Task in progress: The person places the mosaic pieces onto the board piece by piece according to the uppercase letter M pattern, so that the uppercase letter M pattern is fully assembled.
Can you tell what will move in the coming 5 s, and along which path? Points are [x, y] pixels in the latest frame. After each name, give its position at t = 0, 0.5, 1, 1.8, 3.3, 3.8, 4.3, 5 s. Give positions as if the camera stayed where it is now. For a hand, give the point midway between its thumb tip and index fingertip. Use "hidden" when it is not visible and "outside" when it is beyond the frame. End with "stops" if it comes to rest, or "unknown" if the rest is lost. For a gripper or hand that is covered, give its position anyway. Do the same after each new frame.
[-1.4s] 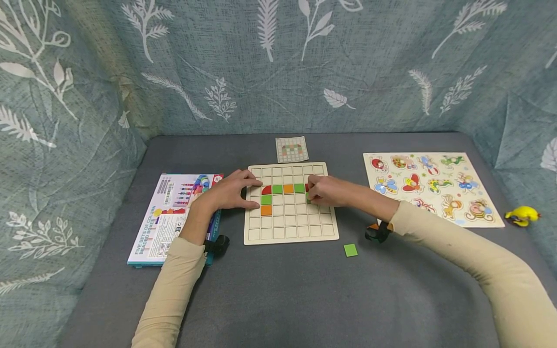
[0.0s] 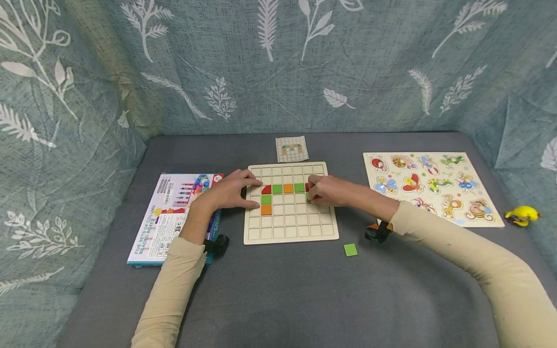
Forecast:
right hand: [299, 202] [299, 202] [299, 202] [309, 206] [366, 238] [363, 237] stops

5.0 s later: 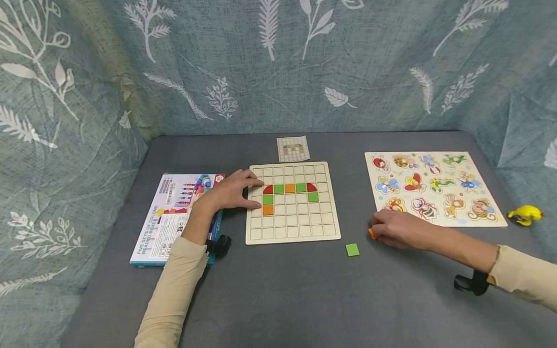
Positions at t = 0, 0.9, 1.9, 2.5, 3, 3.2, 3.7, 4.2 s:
orange square mosaic tile: [372, 233] [344, 231] [315, 207] stops
right hand: [363, 236] [329, 230] [304, 208] stops

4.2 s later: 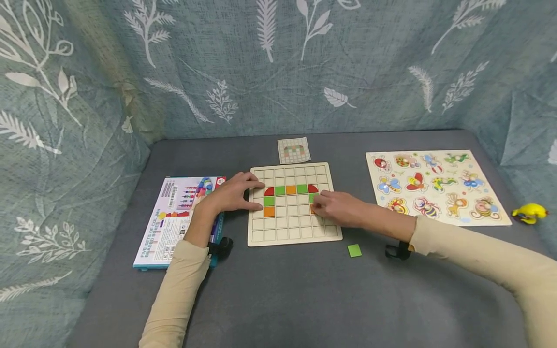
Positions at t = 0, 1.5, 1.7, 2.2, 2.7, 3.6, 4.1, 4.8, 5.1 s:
green square mosaic tile: [354, 250] [354, 250] [354, 250] [354, 249] [346, 243] [296, 202] [290, 200] stops
right hand: [304, 212] [340, 248] [339, 248] [337, 248] [331, 240] [287, 204] [279, 203] stops

